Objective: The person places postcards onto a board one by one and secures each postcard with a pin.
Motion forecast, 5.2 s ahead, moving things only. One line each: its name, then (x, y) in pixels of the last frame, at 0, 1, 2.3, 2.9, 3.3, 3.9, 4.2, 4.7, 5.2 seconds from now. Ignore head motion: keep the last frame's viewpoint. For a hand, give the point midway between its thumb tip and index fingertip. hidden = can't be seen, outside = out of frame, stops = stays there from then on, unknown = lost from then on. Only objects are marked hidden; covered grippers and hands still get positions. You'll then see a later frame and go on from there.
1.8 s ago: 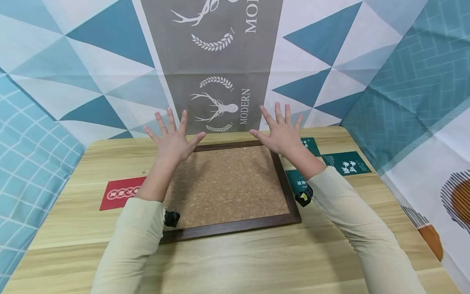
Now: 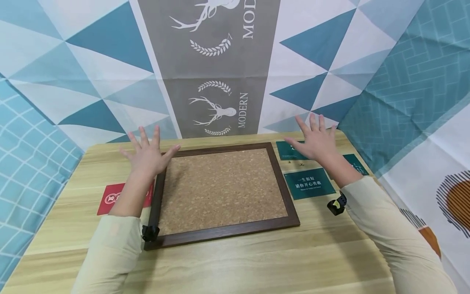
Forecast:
green postcard with white text: (309, 183) (309, 183) (309, 183) (309, 182) (308, 178) (309, 176) (308, 175) (308, 168) (300, 162)
left hand: (162, 134) (155, 154) (157, 169) (155, 171) stops
right hand: (289, 127) (309, 142) (319, 168) (319, 171) (317, 166) (316, 159) (318, 157) (321, 151) (315, 146)

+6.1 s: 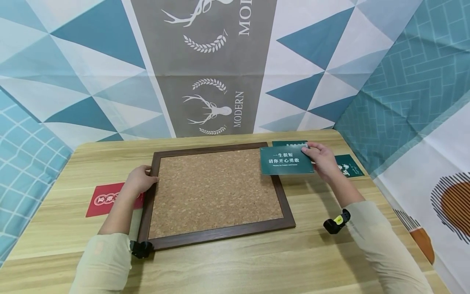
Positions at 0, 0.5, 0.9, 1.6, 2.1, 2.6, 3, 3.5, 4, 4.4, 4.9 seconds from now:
green postcard with white text: (286, 160) (278, 160) (270, 159) (259, 161) (250, 161) (244, 160) (240, 159) (232, 161) (224, 162) (218, 162) (213, 163)
right hand: (301, 146) (293, 145) (285, 145) (273, 146) (264, 146) (258, 144) (253, 144) (245, 145) (238, 146) (233, 147) (226, 149)

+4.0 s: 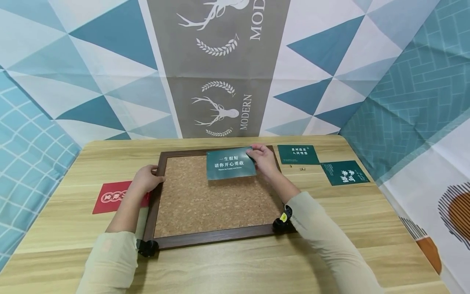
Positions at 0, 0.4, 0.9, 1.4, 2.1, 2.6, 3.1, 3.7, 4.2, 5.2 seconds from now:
green postcard with white text: (231, 163) (225, 164) (219, 165) (215, 165) (209, 167) (205, 168) (202, 171) stops
right hand: (245, 149) (239, 149) (233, 150) (229, 152) (222, 152) (218, 154) (214, 158) (213, 163) (212, 165) (213, 161)

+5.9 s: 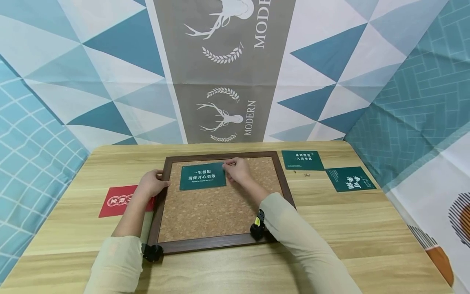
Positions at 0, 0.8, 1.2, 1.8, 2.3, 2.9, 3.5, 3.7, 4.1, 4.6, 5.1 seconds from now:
right hand: (220, 165) (231, 161) (235, 160) (246, 157) (255, 156) (270, 155) (286, 160) (289, 161) (294, 166) (294, 170) (293, 171)

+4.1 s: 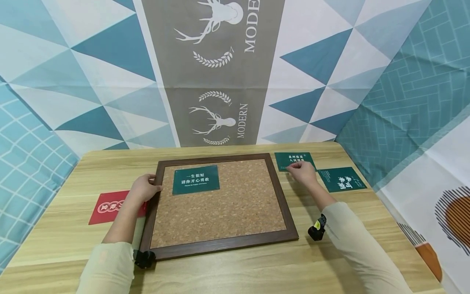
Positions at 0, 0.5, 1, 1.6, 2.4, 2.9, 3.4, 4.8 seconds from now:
small metal pin: hidden hidden (288, 173) (287, 173) (288, 173) (287, 169) (284, 167) (274, 163)
left hand: (151, 183) (151, 183) (151, 183) (151, 183) (152, 183) (151, 182) (153, 178) (169, 170)
right hand: (286, 168) (287, 171) (285, 173) (285, 173) (286, 173) (285, 169) (282, 167) (270, 163)

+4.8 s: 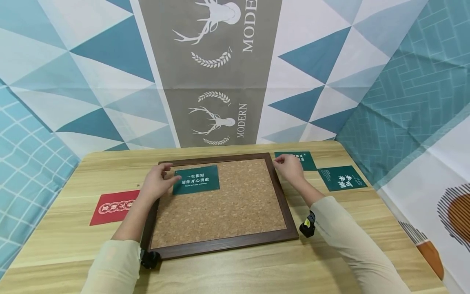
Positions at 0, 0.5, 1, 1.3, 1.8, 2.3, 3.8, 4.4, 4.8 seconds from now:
small metal pin: (274, 163) (268, 163) (262, 163) (261, 165) (258, 166) (252, 168) (226, 177) (219, 184) (217, 187)
left hand: (169, 171) (175, 171) (179, 171) (182, 172) (188, 174) (193, 176) (200, 183) stops
right hand: (270, 163) (266, 163) (259, 164) (257, 165) (253, 167) (248, 168) (221, 179) (214, 186) (213, 189)

